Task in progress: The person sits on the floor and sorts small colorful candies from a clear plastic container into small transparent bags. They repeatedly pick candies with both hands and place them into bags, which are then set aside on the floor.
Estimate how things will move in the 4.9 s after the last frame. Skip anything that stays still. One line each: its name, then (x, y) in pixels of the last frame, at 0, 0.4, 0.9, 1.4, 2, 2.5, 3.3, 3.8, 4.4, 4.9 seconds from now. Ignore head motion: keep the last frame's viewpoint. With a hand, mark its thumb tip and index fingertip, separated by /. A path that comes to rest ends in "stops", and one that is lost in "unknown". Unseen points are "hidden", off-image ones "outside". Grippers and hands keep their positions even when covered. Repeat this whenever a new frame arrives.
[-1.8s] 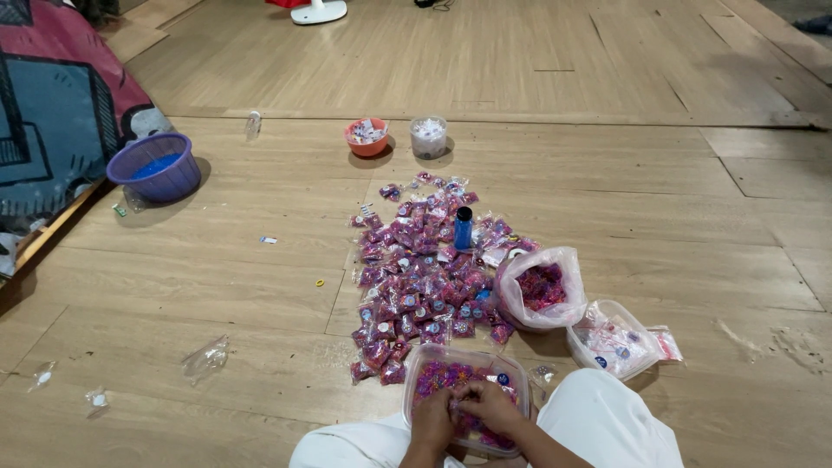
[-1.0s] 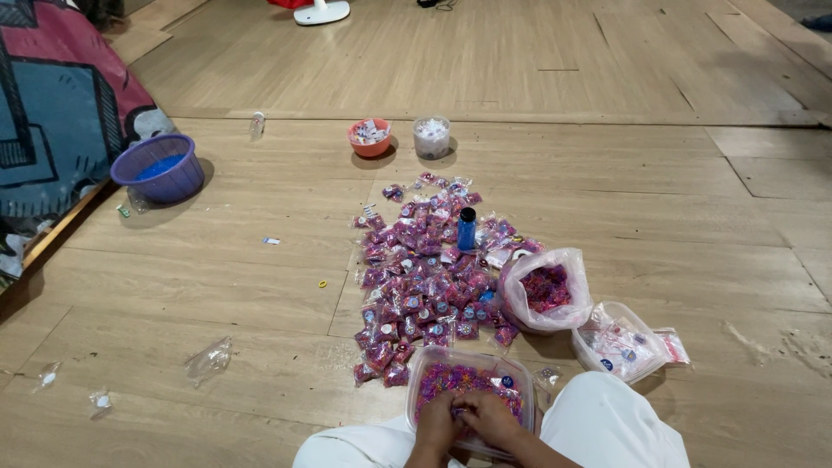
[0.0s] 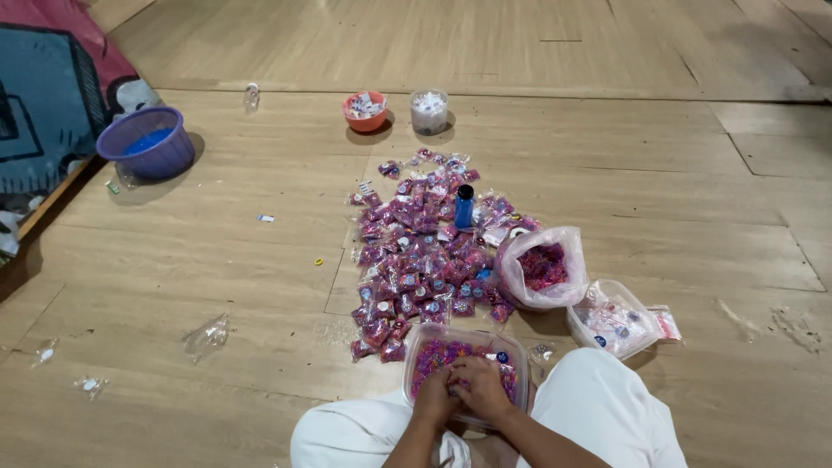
left hand: (460, 397)/(461, 375) (450, 381)/(455, 384) (455, 377)/(464, 380) (459, 374)/(457, 361) (453, 366)/(459, 365) (453, 363)/(456, 363) (449, 359)/(452, 363) (453, 363)/(455, 363) (453, 367)/(455, 367) (449, 361)/(454, 367)
right hand: (451, 386)/(448, 385) (444, 391)/(439, 392) (442, 383)/(444, 398) (453, 367)/(450, 370) (455, 366)/(454, 365) (452, 394)/(442, 372) (450, 384)/(446, 374) (456, 382)/(454, 381) (450, 385)/(451, 390) (451, 380)/(449, 373)

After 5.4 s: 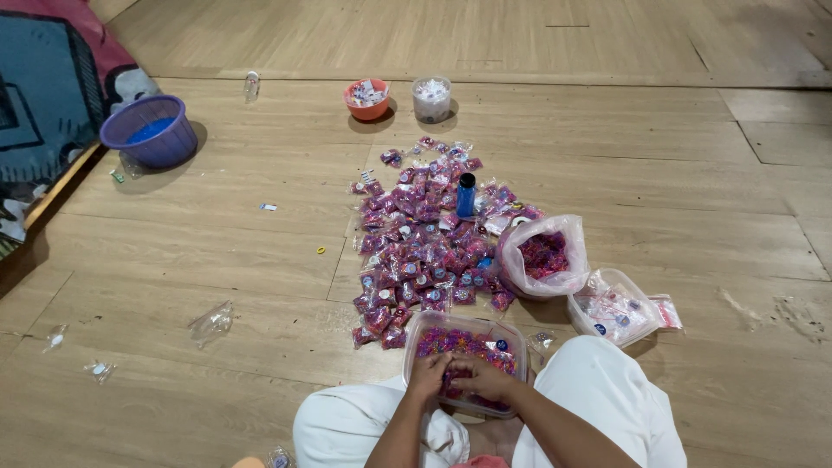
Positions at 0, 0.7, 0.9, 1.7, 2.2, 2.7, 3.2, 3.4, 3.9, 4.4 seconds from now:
left hand: (450, 353)/(455, 356) (456, 356)/(455, 351) (456, 355)/(457, 353) (464, 363)/(461, 358) (463, 366)/(462, 360) (458, 362)/(460, 360) (454, 359)/(453, 351) stops
right hand: (452, 383)/(440, 368) (457, 367)/(447, 356) (456, 365)/(452, 358) (457, 359)/(453, 357) (458, 365)/(448, 367) (453, 383)/(444, 374) (450, 371)/(441, 359) (451, 370)/(446, 360) (451, 371)/(440, 364) (448, 370)/(447, 358)

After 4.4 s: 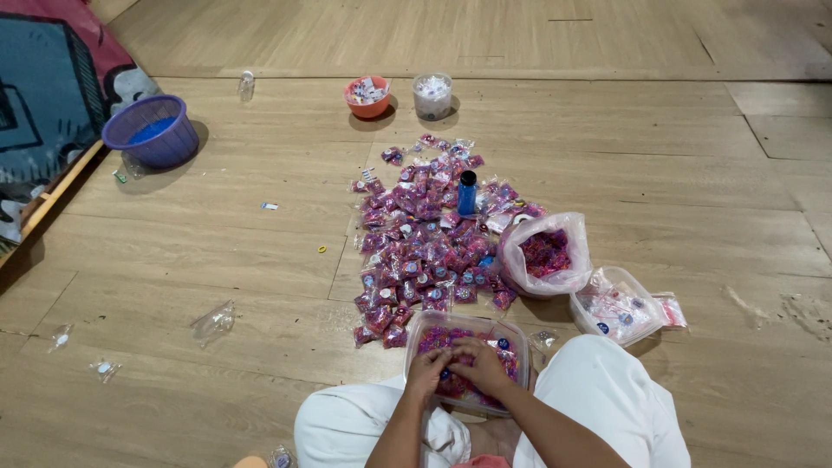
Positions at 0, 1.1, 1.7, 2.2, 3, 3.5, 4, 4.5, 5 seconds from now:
right hand: (449, 366)/(448, 354) (458, 363)/(446, 356) (457, 365)/(447, 363) (455, 357)/(455, 352) (453, 367)/(446, 356) (457, 352)/(457, 357) (458, 357)/(456, 357) (460, 361)/(462, 365) (461, 356)/(457, 354)

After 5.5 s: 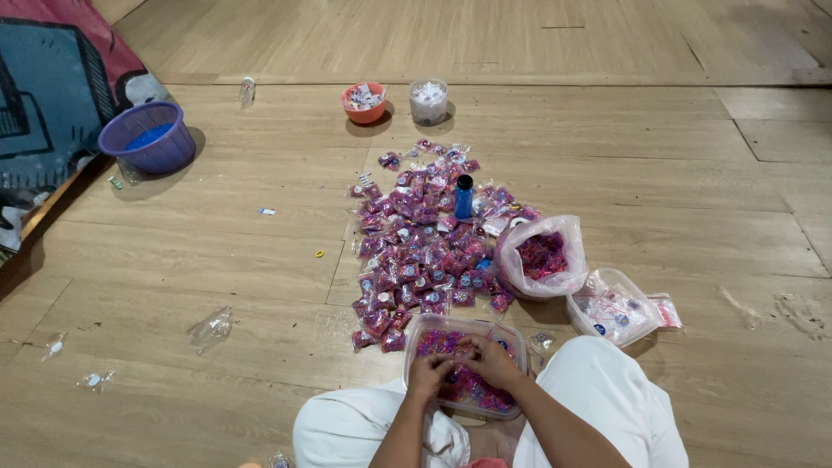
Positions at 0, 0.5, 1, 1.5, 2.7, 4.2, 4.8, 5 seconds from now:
small transparent candy bag with round sticker: (455, 371) (457, 370) (456, 367) (459, 369) (459, 370) (436, 364) (439, 370) (442, 370)
left hand: (454, 363)/(455, 357) (453, 360)/(454, 356) (450, 359)/(452, 359) (459, 366)/(458, 359) (457, 366)/(459, 361) (435, 347)/(437, 346) (441, 350)/(442, 350) (443, 351)/(443, 350)
right hand: (456, 360)/(456, 346) (460, 356)/(460, 337) (461, 355)/(457, 335) (461, 361)/(457, 346) (462, 358)/(460, 346) (463, 339)/(458, 352) (494, 357)/(476, 339) (478, 359)/(470, 339)

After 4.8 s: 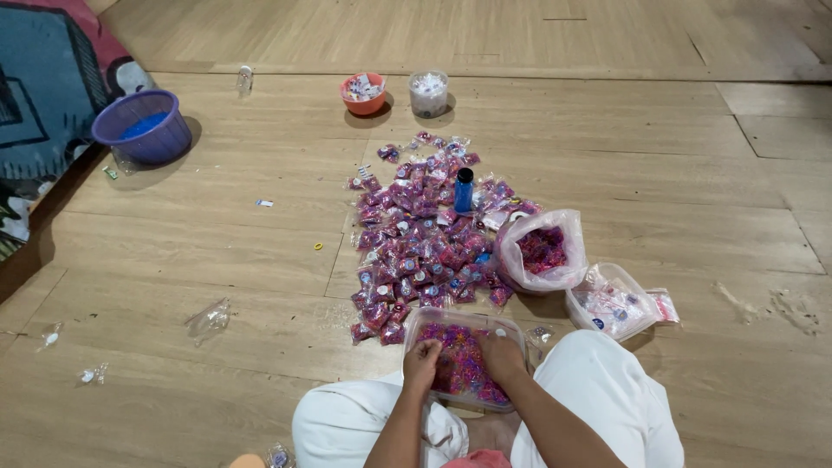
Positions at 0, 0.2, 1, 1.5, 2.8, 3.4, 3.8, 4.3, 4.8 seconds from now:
small transparent candy bag with round sticker: (438, 363) (440, 363) (455, 361) (453, 361) (451, 367) (452, 370) (451, 371) (449, 374) (456, 371)
left hand: (440, 343)/(441, 343) (442, 344)/(442, 343) (456, 356)/(456, 347) (460, 356)/(456, 347) (455, 362)/(450, 361) (458, 369)/(456, 365) (463, 373)/(459, 357) (449, 370)/(458, 362) (466, 380)/(469, 365)
right hand: (493, 350)/(474, 332) (477, 352)/(469, 332) (459, 347)/(456, 339) (459, 346)/(455, 344) (454, 358)/(452, 357) (455, 363)/(453, 361) (453, 364)/(447, 362) (447, 373)/(445, 372) (452, 363)/(466, 372)

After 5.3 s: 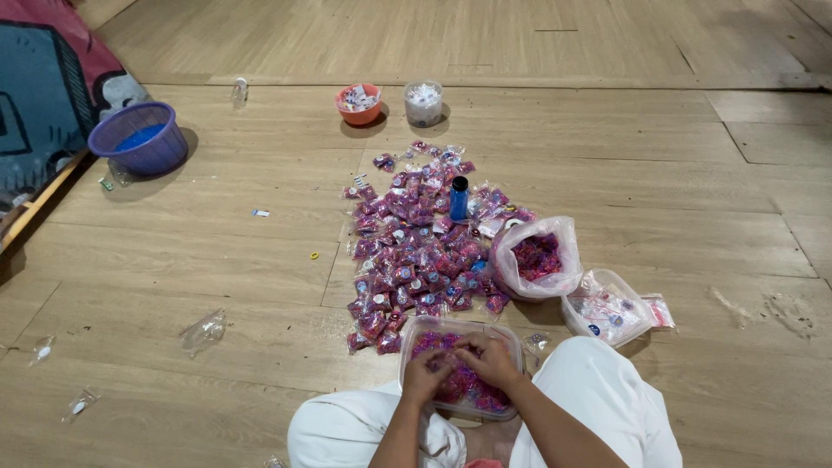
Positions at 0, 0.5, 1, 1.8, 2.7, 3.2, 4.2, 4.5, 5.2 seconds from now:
small transparent candy bag with round sticker: (446, 368) (430, 354) (430, 354) (432, 354) (442, 364) (447, 367) (446, 371) stops
left hand: (457, 366)/(448, 352) (446, 355)/(428, 338) (445, 354)/(430, 337) (448, 356)/(432, 340) (463, 377)/(448, 352) (465, 380)/(453, 355) (459, 379)/(453, 356) (461, 382)/(454, 358) (466, 382)/(455, 356)
right hand: (457, 350)/(453, 344) (480, 379)/(480, 379) (474, 372)/(472, 371) (477, 383)/(467, 380) (471, 369)/(468, 354) (466, 373)/(467, 364) (454, 382)/(455, 368) (456, 386)/(454, 368) (467, 362)/(466, 362)

